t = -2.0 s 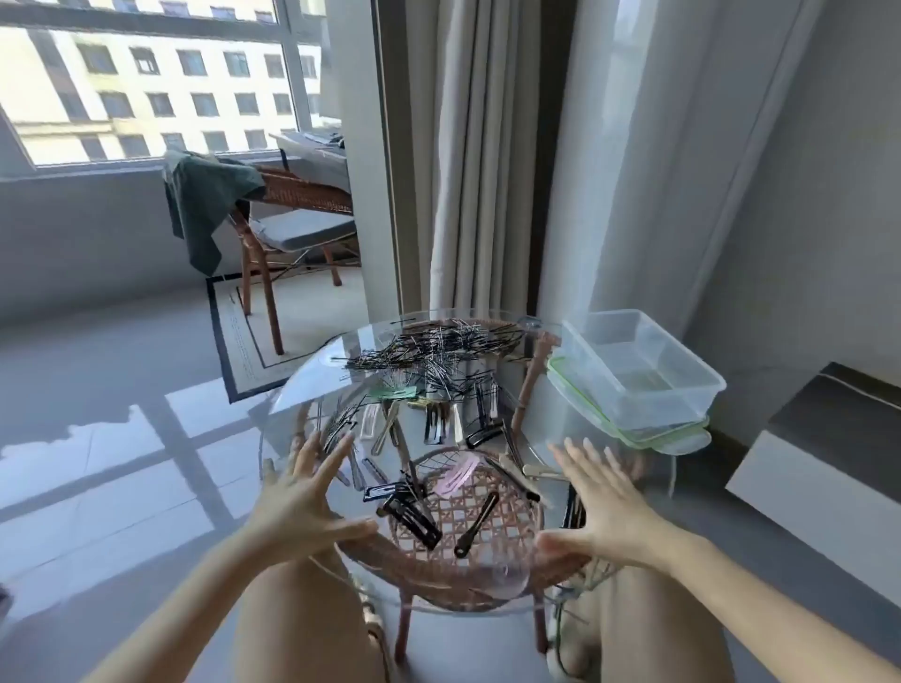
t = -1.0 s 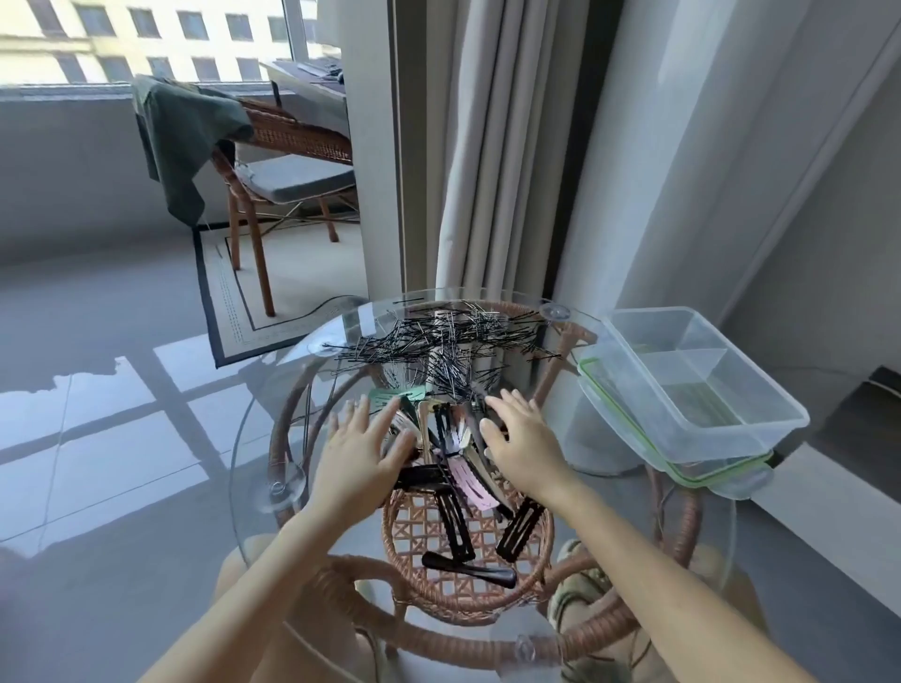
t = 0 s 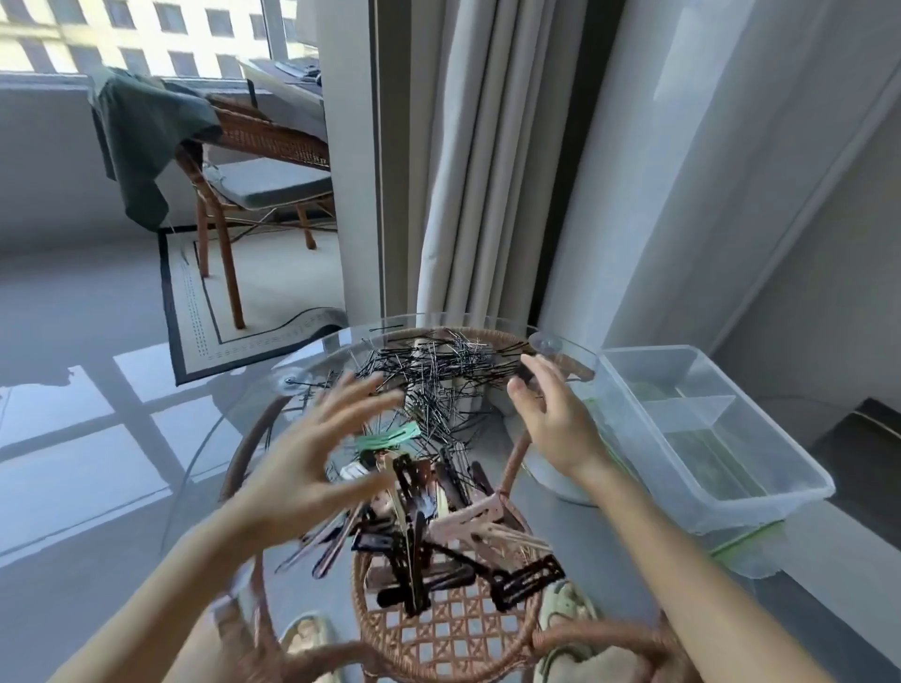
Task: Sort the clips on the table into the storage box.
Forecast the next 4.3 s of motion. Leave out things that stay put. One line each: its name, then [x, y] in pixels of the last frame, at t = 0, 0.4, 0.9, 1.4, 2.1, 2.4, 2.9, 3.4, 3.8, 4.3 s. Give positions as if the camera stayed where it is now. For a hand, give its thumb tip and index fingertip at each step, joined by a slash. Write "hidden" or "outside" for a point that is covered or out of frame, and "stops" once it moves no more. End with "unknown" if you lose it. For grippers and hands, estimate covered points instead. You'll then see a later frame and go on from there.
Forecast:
green snap clip: [387, 437] [387, 437] [387, 437] [387, 437] [387, 437] [404, 439] [399, 450] stops
pink snap clip: [467, 518] [467, 518] [467, 518] [467, 518] [467, 518] [467, 518] [467, 518] [464, 528] [478, 530] [470, 544]
black rectangular snap clip: [527, 582] [527, 582] [527, 582] [527, 582] [527, 582] [527, 582] [527, 582] [502, 565] hidden hidden
long black duckbill clip: [427, 586] [427, 586] [427, 586] [427, 586] [427, 586] [427, 586] [427, 586] [452, 568] hidden hidden
bunch of assorted hair clips: [420, 514] [420, 514] [420, 514] [420, 514] [420, 514] [420, 514] [420, 514] [422, 498] [424, 495] [432, 503]
pile of black hairpins: [439, 373] [429, 376] [427, 377] [422, 403] [404, 405] [414, 415] [416, 452] stops
left hand: [398, 468]/[402, 382] [366, 354]/[338, 324] [416, 327]/[416, 319] [342, 335]/[348, 329] [357, 347]/[353, 339] [399, 362]/[408, 359] [416, 456]/[408, 416] [447, 568]/[459, 514] [425, 552]/[437, 533] [405, 521]/[412, 542]
right hand: [506, 379]/[518, 354] [502, 334]/[530, 330] [455, 319]/[444, 317] [486, 327]/[467, 331] [461, 332]/[452, 327] [419, 361]/[399, 363] [480, 534]/[480, 455] [488, 582]/[480, 525] [551, 584]/[554, 589] [500, 565]/[501, 556]

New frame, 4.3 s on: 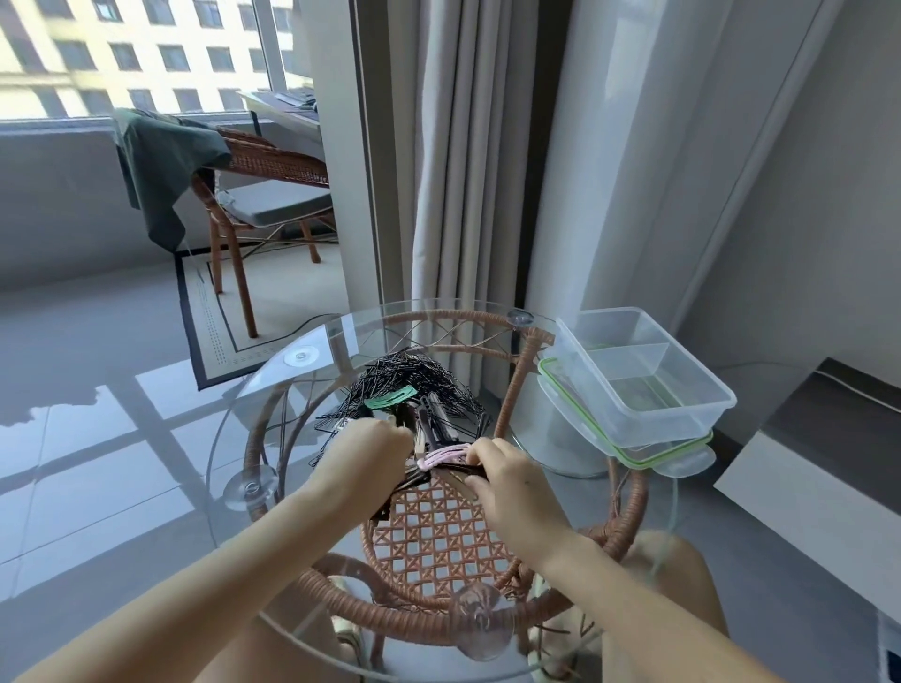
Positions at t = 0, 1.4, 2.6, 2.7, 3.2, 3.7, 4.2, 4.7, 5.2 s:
clear plastic storage box: [643, 376] [575, 394] [568, 396] stops
pink snap clip: [445, 456] [455, 470] [446, 480] [445, 481] [454, 476] [555, 408] hidden hidden hidden
bunch of assorted hair clips: [418, 437] [437, 444] [395, 445] [396, 447] [396, 451] [427, 460] [427, 460] [401, 443] [401, 438]
left hand: [393, 437]/[399, 455] [520, 332]/[520, 323] [392, 497]/[386, 456] [392, 501]/[387, 458] [377, 506]/[371, 475] [501, 388]/[494, 356] [440, 397]/[429, 404] [397, 473]/[393, 467] [423, 462]/[425, 451]
right hand: [468, 468]/[468, 462] [547, 394]/[530, 386] [407, 481]/[413, 452] [412, 481]/[422, 441] [438, 472]/[425, 447] [574, 370]/[559, 360] [474, 449]/[485, 431] [478, 468]/[447, 448] [468, 446]/[464, 425]

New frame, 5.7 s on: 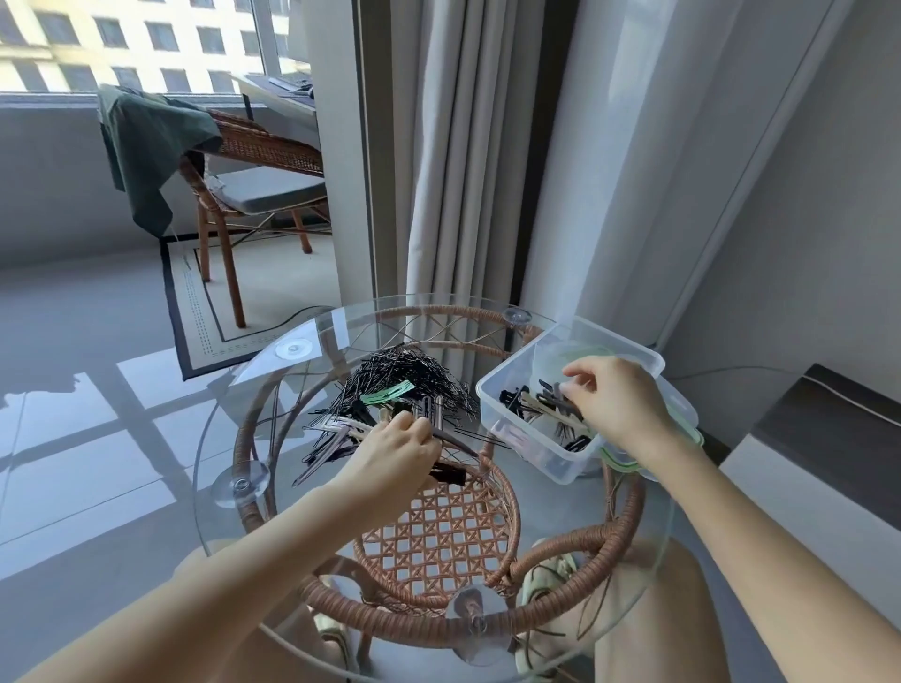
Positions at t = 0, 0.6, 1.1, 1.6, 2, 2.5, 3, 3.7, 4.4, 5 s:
bunch of assorted hair clips: [394, 430] [382, 429] [382, 439] [378, 435] [415, 441] [415, 441] [377, 427] [386, 426] [540, 406] [540, 406]
left hand: [442, 468]/[440, 443] [335, 438]/[328, 438] [318, 454]/[322, 453] [301, 438]/[308, 444] [517, 364]/[515, 348] [389, 384]/[394, 382] [360, 444]/[348, 432] [359, 434]/[355, 419] [549, 360]/[547, 341] [351, 434]/[366, 408]
right hand: [566, 384]/[564, 370] [416, 435]/[425, 417] [453, 458]/[439, 447] [544, 402]/[529, 392] [593, 371]/[579, 377] [422, 467]/[440, 427] [422, 423]/[426, 422] [430, 423]/[444, 439] [614, 354]/[600, 352] [404, 438]/[406, 422]

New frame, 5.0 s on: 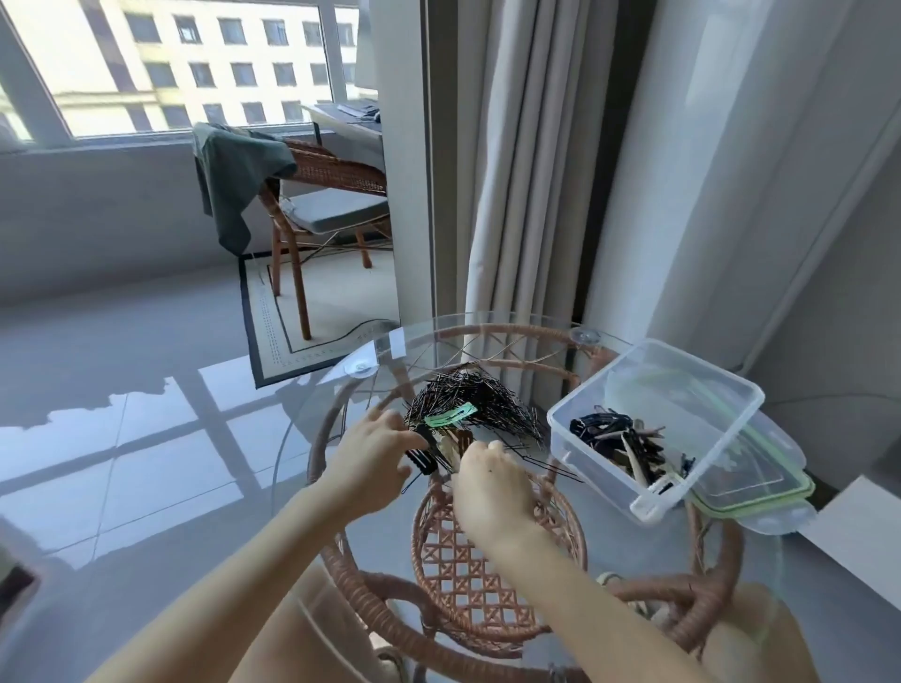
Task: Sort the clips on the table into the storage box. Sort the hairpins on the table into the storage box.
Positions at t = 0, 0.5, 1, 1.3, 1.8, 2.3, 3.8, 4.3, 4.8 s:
clear plastic storage box: [652, 428] [652, 428] [652, 428] [652, 428] [652, 428] [652, 428] [652, 428] [652, 428] [700, 424]
green snap clip: [450, 415] [450, 415] [450, 415] [450, 415] [467, 440] [496, 452] [597, 422] hidden hidden
pile of black hairpins: [467, 400] [467, 400] [467, 400] [467, 400] [467, 400] [467, 400] [467, 400] [448, 395] [472, 399]
left hand: [418, 457]/[432, 431] [461, 406]/[471, 398] [499, 360]/[516, 358] [418, 439]/[428, 423] [460, 437]/[455, 434] [497, 441]/[487, 451] [584, 374]/[585, 376] [410, 429]/[392, 399] [439, 396]/[422, 372]
right hand: [471, 465]/[472, 448] [551, 428]/[547, 433] [618, 400]/[610, 407] [438, 446]/[449, 421] [466, 469]/[471, 452] [520, 536]/[503, 514] [681, 424]/[641, 402] [467, 399]/[475, 371] [604, 419]/[576, 409]

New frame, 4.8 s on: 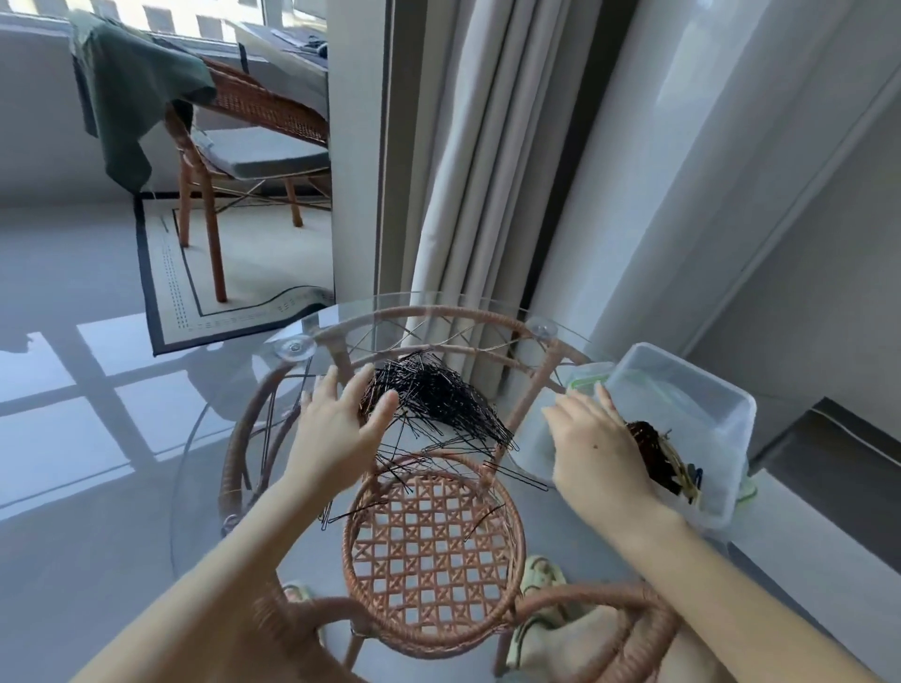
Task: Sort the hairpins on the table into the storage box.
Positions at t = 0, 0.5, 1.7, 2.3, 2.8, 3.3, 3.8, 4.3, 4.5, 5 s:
clear plastic storage box: [667, 434] [662, 442] [593, 390] [575, 393] stops
pile of black hairpins: [434, 399] [424, 409] [438, 475] [421, 475] [420, 459] [434, 476] stops
small bunch of black hairpins: hidden hidden hidden hidden hidden [511, 500] [554, 400] [518, 393] [542, 390] [542, 390]
left hand: [394, 391]/[372, 360] [431, 356]/[439, 355] [405, 459]/[397, 421] [396, 549]/[400, 443] [384, 497]/[392, 490] [362, 475]/[359, 489] [387, 429]/[384, 450] [426, 384]/[428, 396] [510, 334]/[511, 334] [555, 373]/[535, 358]
right hand: [578, 427]/[544, 412] [446, 365]/[453, 354] [620, 440]/[591, 390] [444, 524]/[445, 421] [464, 469]/[455, 468] [511, 478]/[511, 473] [560, 390]/[568, 380] [520, 362]/[523, 377] [594, 338]/[605, 375] [553, 519]/[557, 462]

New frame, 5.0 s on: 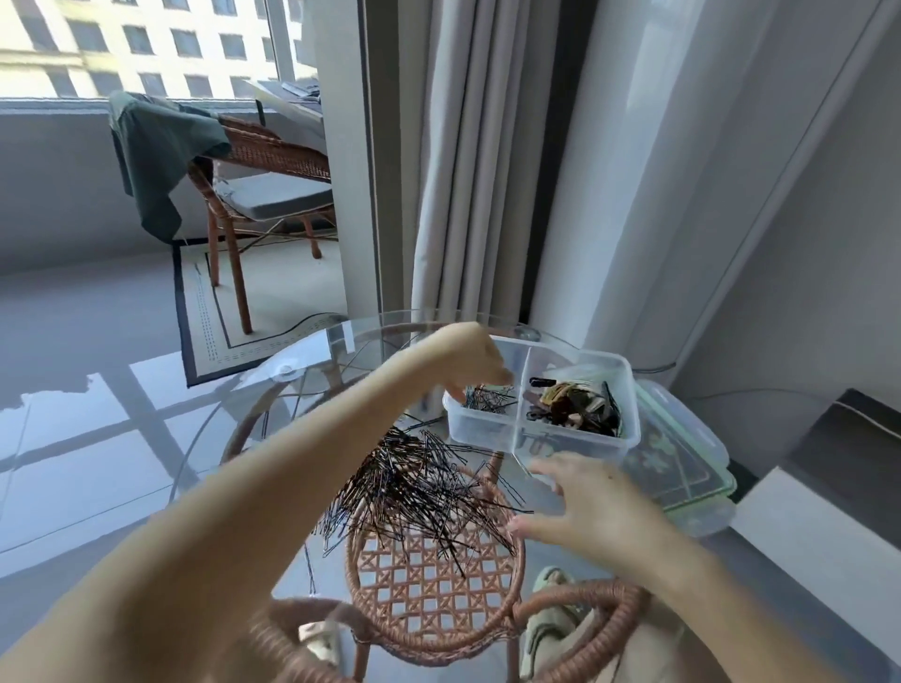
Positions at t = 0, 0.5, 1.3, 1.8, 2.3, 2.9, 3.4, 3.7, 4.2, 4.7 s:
pile of black hairpins: [408, 486] [392, 481] [390, 491] [403, 488] [396, 496] stops
small bunch of black hairpins: hidden hidden hidden [351, 492] [342, 483] [335, 473] [350, 423] [425, 358] [493, 377] [486, 377]
left hand: [512, 375]/[499, 362] [421, 404]/[442, 411] [397, 543]/[370, 448] [370, 497]/[367, 457] [345, 485]/[354, 465] [338, 475]/[348, 456] [351, 427]/[360, 416] [424, 359]/[434, 348] [486, 363]/[494, 362] [392, 388]/[396, 380]
right hand: [501, 513]/[515, 460] [392, 523]/[441, 424] [393, 524]/[407, 466] [438, 477]/[436, 477] [495, 345]/[497, 345] [486, 324]/[487, 337] [512, 412]/[524, 447] [510, 477]/[511, 497] [517, 491]/[520, 512] [494, 494]/[499, 486]

